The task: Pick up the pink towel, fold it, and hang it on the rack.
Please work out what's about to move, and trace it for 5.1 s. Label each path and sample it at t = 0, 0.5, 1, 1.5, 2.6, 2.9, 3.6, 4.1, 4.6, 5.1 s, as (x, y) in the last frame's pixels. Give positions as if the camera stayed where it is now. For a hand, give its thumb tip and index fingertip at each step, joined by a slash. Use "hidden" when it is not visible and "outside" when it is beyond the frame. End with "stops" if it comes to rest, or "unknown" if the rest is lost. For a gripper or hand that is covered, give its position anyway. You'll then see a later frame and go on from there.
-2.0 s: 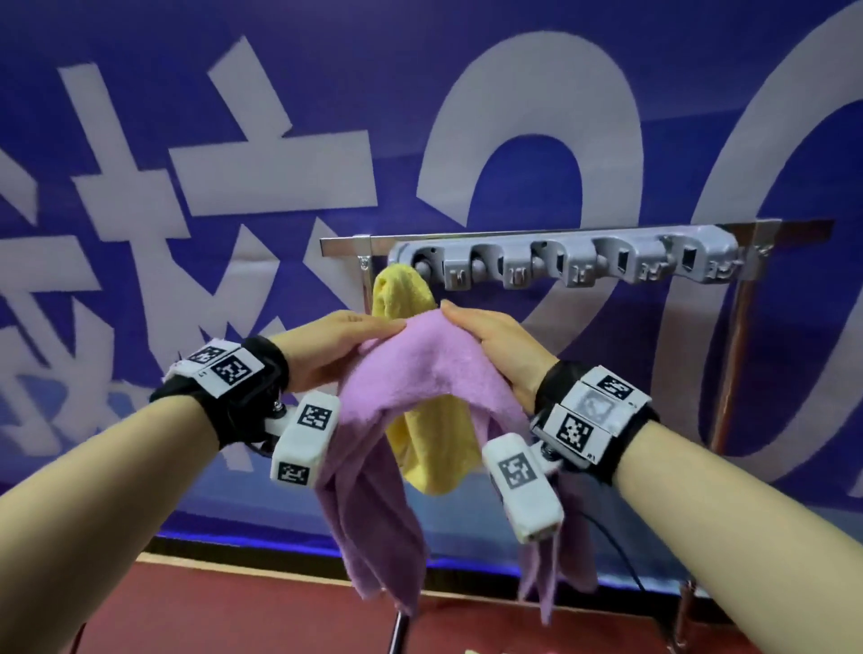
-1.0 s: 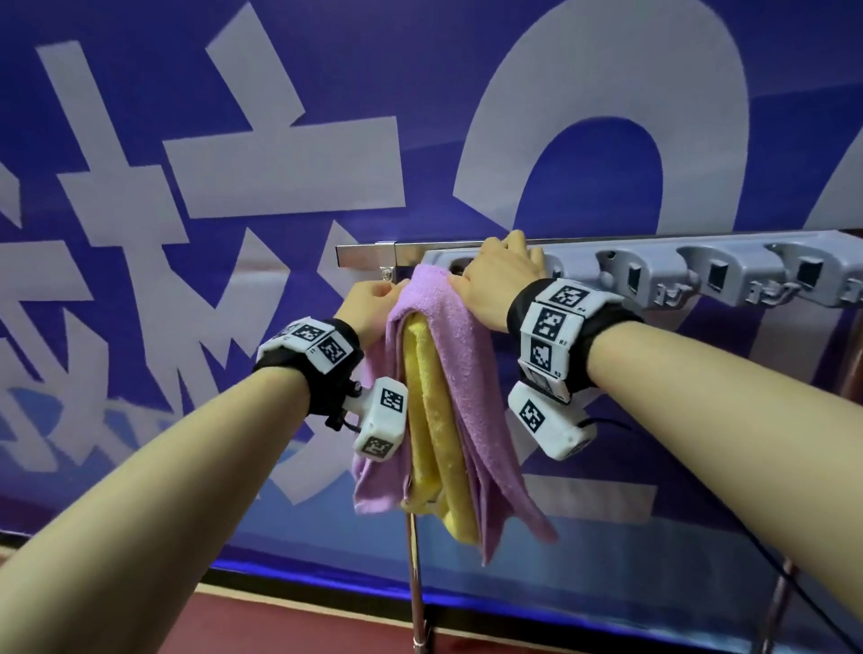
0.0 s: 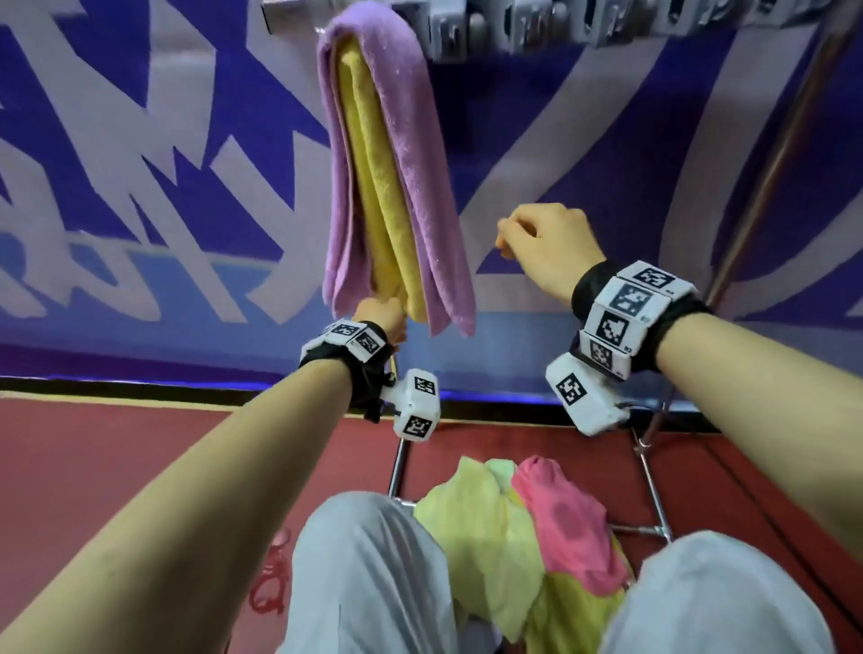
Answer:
pink towel: (566, 523) (566, 523) (566, 523) (555, 491) (534, 466) (534, 475) (516, 454) (513, 453) (523, 468) (532, 477)
left hand: (400, 300)/(409, 315) (453, 414)/(463, 417) (443, 454)/(452, 456) (465, 452)/(470, 453) (509, 394)/(508, 408) (519, 420)/(528, 411) (465, 365)/(469, 375) (445, 376)/(451, 377) (495, 400)/(496, 399) (518, 428)/(536, 423)
right hand: (506, 217)/(502, 248) (555, 437)/(550, 445) (566, 525)/(590, 553) (576, 494)/(572, 492) (558, 410)/(561, 396) (526, 429)/(520, 416) (528, 450)/(535, 448) (560, 416)/(565, 408) (533, 422)/(530, 410) (523, 416)/(536, 428)

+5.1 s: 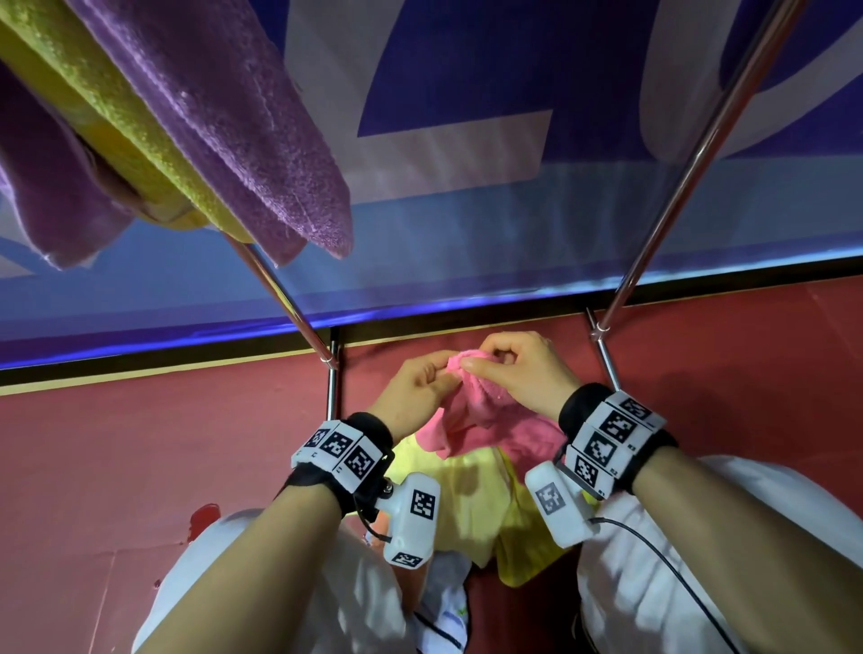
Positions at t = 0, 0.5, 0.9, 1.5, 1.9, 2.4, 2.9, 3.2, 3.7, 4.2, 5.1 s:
pink towel: (485, 415) (486, 418) (474, 399) (476, 383) (521, 343) (670, 420) (587, 547) (548, 602) (536, 592) (536, 621) (751, 255)
left hand: (458, 375)/(481, 366) (464, 364)/(477, 360) (393, 321)/(407, 323) (388, 315)/(398, 313) (413, 230)/(431, 224) outside (316, 146)/(372, 187) (496, 331)/(492, 338) (505, 310)/(492, 304) (525, 380)/(549, 236) (501, 463)/(508, 431)
right hand: (463, 361)/(483, 374) (461, 365)/(470, 380) (505, 378)/(505, 364) (513, 318)/(523, 315) (606, 186)/(628, 180) unknown

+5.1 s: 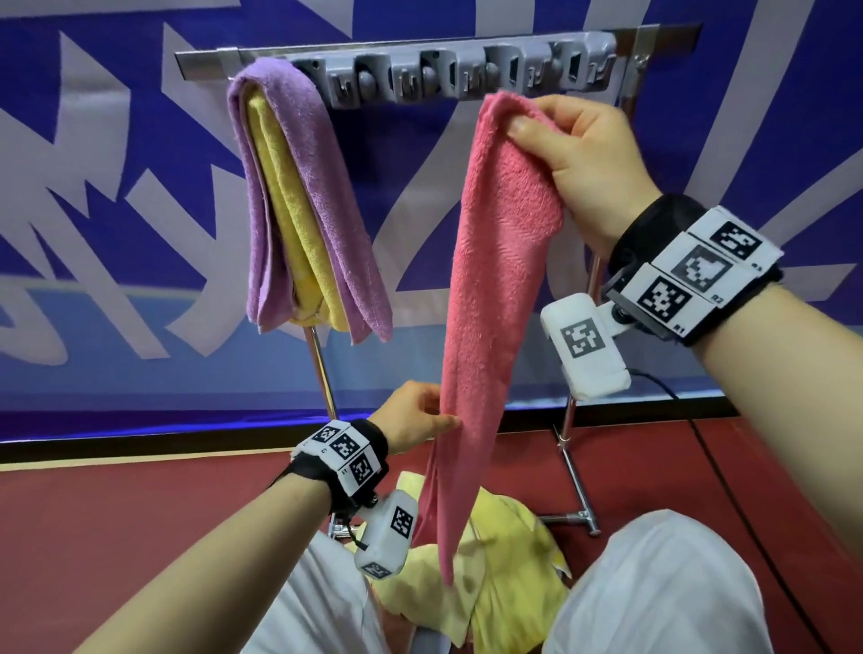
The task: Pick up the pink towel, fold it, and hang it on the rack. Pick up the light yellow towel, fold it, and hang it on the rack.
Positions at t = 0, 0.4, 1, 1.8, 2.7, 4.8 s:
pink towel: (488, 310) (488, 344) (398, 325) (365, 196) (358, 212) (367, 207)
left hand: (455, 420)/(460, 411) (414, 373)/(420, 392) (420, 229)/(403, 257) (327, 24)/(322, 40) (307, 70)/(307, 76) unknown
right hand: (508, 122)/(499, 122) (561, 157)/(559, 155) (417, 227)/(412, 263) (363, 33)/(373, 63) (347, 59)/(357, 69) unknown

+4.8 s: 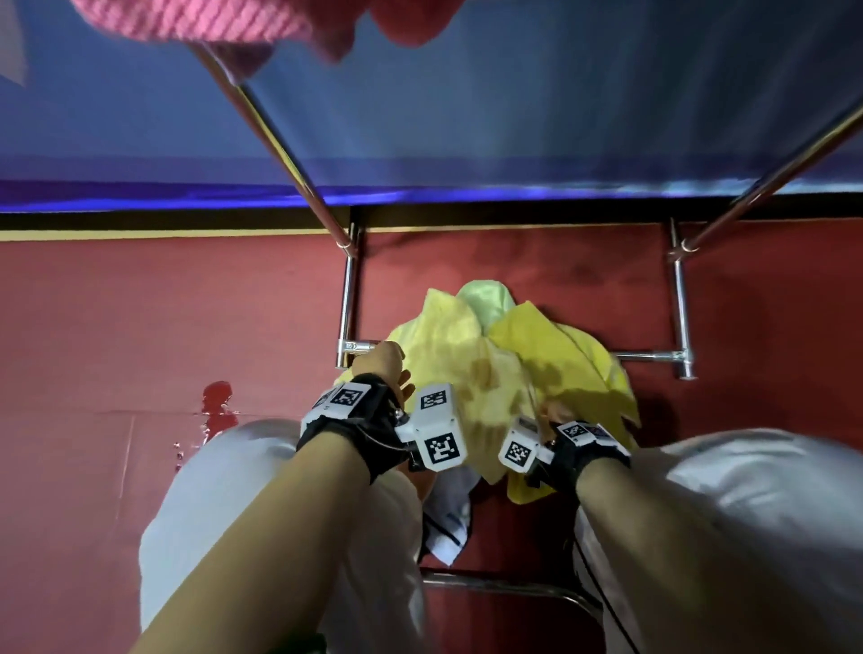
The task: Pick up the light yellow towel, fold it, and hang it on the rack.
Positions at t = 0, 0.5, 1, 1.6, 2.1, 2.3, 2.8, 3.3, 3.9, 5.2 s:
light yellow towel: (456, 367) (456, 366) (521, 396) (524, 454) (519, 469) (561, 477) (563, 498) (537, 650) (492, 629) outside

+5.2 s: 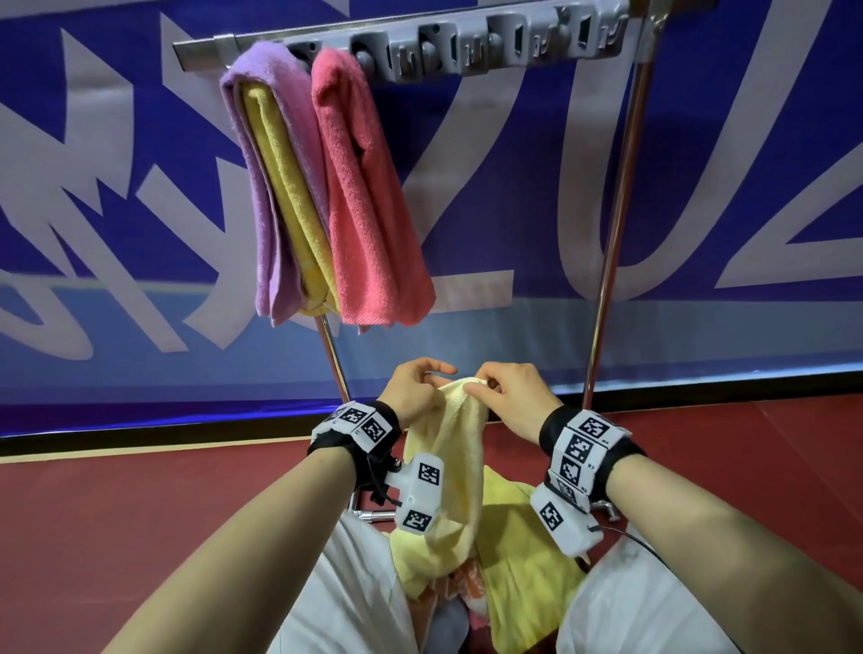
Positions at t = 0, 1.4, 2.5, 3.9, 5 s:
light yellow towel: (452, 479) (467, 466) (466, 468) (485, 241) (457, 413)
left hand: (435, 401)/(454, 376) (449, 405)/(453, 420) (467, 407)/(466, 397) (494, 365)/(470, 329) (479, 327)/(498, 317)
right hand: (466, 384)/(482, 396) (471, 390)/(474, 397) (460, 392)/(464, 385) outside (443, 281)/(427, 317)

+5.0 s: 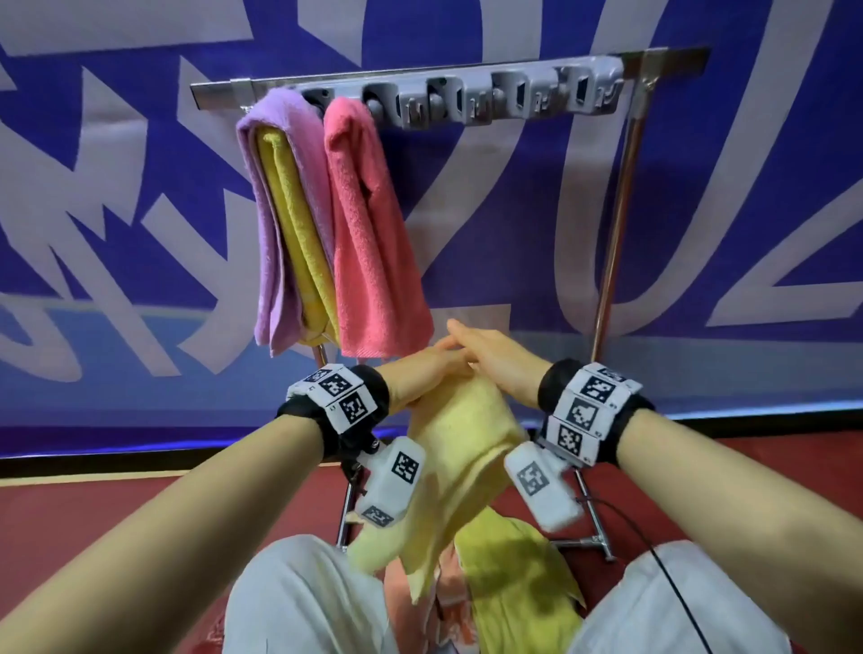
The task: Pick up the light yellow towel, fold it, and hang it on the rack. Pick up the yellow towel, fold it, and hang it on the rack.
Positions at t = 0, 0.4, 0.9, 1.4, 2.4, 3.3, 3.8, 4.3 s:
light yellow towel: (456, 452) (436, 390) (400, 201) (379, 137) (369, 228) (417, 296) stops
left hand: (481, 369)/(500, 359) (440, 330)/(430, 358) (365, 141)/(364, 173) (311, 49)/(308, 80) (338, 118)/(337, 119) (385, 440)/(388, 441) unknown
right hand: (446, 322)/(429, 356) (415, 295)/(418, 328) (406, 120)/(398, 142) (361, 42)/(389, 66) (364, 97)/(369, 119) (476, 428)/(474, 430) (525, 515)/(525, 523) (512, 532)/(517, 534)

